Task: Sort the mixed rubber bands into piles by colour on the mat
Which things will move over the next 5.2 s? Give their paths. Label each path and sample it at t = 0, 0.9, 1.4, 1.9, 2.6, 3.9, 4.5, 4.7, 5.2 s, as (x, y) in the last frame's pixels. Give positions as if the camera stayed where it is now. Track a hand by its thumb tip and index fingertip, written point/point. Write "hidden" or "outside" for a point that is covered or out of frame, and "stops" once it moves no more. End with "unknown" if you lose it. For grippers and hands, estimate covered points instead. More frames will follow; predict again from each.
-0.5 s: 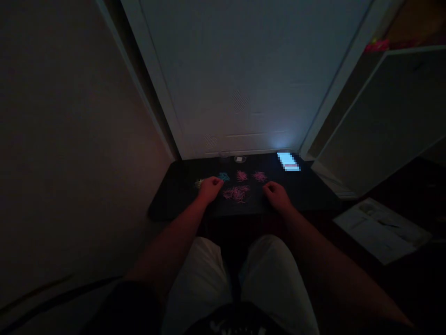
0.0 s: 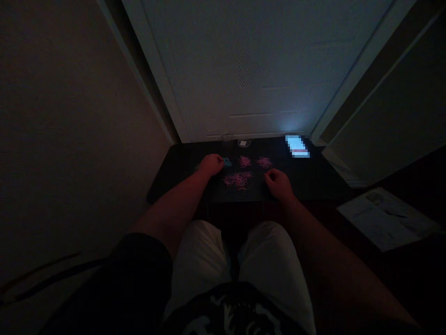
left hand: (223, 164)/(223, 163) (226, 178)/(227, 177) (225, 180)/(224, 180) (223, 180)/(223, 177) (240, 185)/(240, 181) (237, 184)/(237, 183) stops
right hand: (265, 176)/(266, 180) (265, 176)/(267, 180) (258, 186)/(254, 183) (252, 186)/(250, 186) (242, 181)/(242, 186) (236, 186)/(235, 186) (239, 185)/(238, 186) stops

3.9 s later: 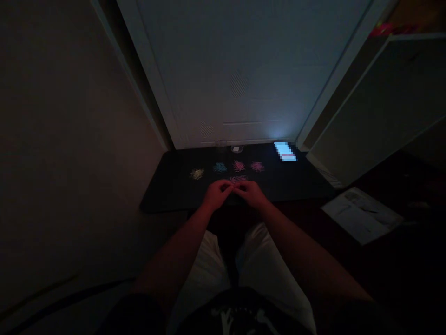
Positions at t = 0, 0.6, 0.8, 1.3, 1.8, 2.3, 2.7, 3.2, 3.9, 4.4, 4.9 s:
purple rubber band: (233, 187) (235, 186) (234, 186) (233, 185) (233, 185) (234, 186) (235, 187) (235, 187) (234, 187) (239, 187) (260, 167)
right hand: (233, 190)/(231, 190) (235, 189)/(234, 190) (235, 189)/(234, 188) (236, 187)/(236, 189) (236, 188)/(236, 189) (235, 190)/(235, 190) (236, 188)/(236, 189) (236, 188)/(236, 189) (235, 189)/(235, 189) (238, 186)/(237, 187) (261, 168)/(261, 168)

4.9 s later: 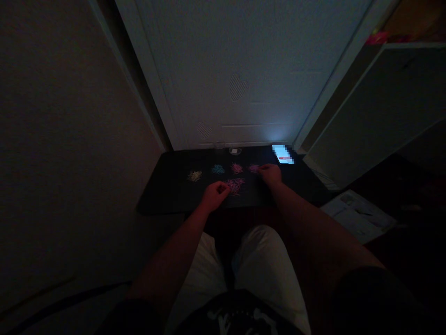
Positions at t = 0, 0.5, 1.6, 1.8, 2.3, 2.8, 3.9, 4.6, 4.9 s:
right hand: (258, 171)/(259, 171) (258, 175)/(262, 173) (231, 191)/(233, 187) stops

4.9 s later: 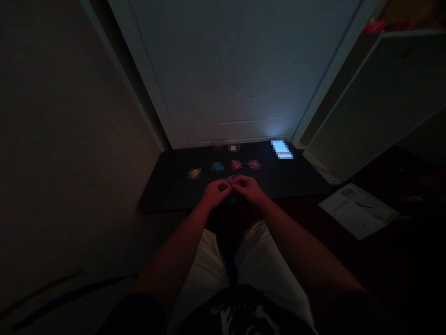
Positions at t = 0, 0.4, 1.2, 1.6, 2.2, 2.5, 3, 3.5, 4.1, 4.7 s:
purple rubber band: (232, 184) (233, 186) (237, 182) (232, 183) (232, 184) (235, 182) (242, 179) (269, 175) (259, 168) hidden
right hand: (233, 186)/(234, 186) (233, 187)/(234, 188) (238, 180)/(239, 183) (234, 185)/(232, 184) (233, 185)/(234, 186) (236, 184)/(237, 184) (243, 178)/(243, 179) (269, 176)/(270, 173) (263, 175)/(259, 170) (249, 181)/(248, 182)

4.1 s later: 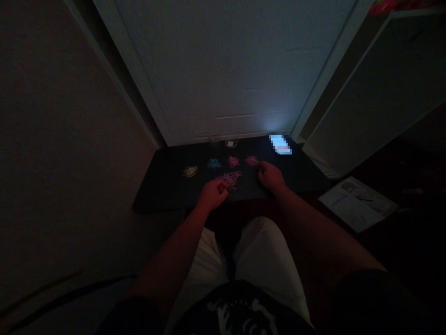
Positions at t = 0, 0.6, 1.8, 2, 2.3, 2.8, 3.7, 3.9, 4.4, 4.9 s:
right hand: (261, 172)/(257, 167) (247, 179)/(246, 179) (231, 184)/(232, 186) (232, 182)/(233, 184) (235, 180)/(235, 181) (233, 181)/(233, 183) (234, 182)/(234, 184) (236, 179)/(237, 181) (232, 184)/(232, 185) (231, 187)/(231, 183)

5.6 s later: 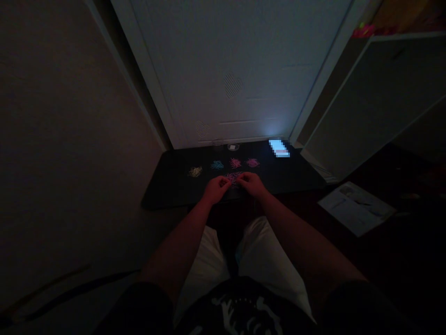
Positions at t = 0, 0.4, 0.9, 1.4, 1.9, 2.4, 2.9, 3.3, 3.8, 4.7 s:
purple rubber band: (235, 179) (238, 179) (255, 167) (250, 166) hidden hidden hidden hidden hidden hidden
left hand: (231, 184)/(229, 185) (230, 183)/(229, 184) (229, 182)/(227, 183) (218, 175)/(218, 173) (220, 176)/(220, 174) (224, 178)/(224, 176) (231, 183)/(230, 181) stops
right hand: (237, 180)/(238, 183) (239, 179)/(240, 181) (254, 166)/(254, 166) (250, 170)/(249, 169) (234, 181)/(235, 181) (237, 176)/(237, 177) (230, 179)/(230, 179) (232, 180)/(232, 179) (232, 179)/(233, 182) (234, 177)/(235, 181)

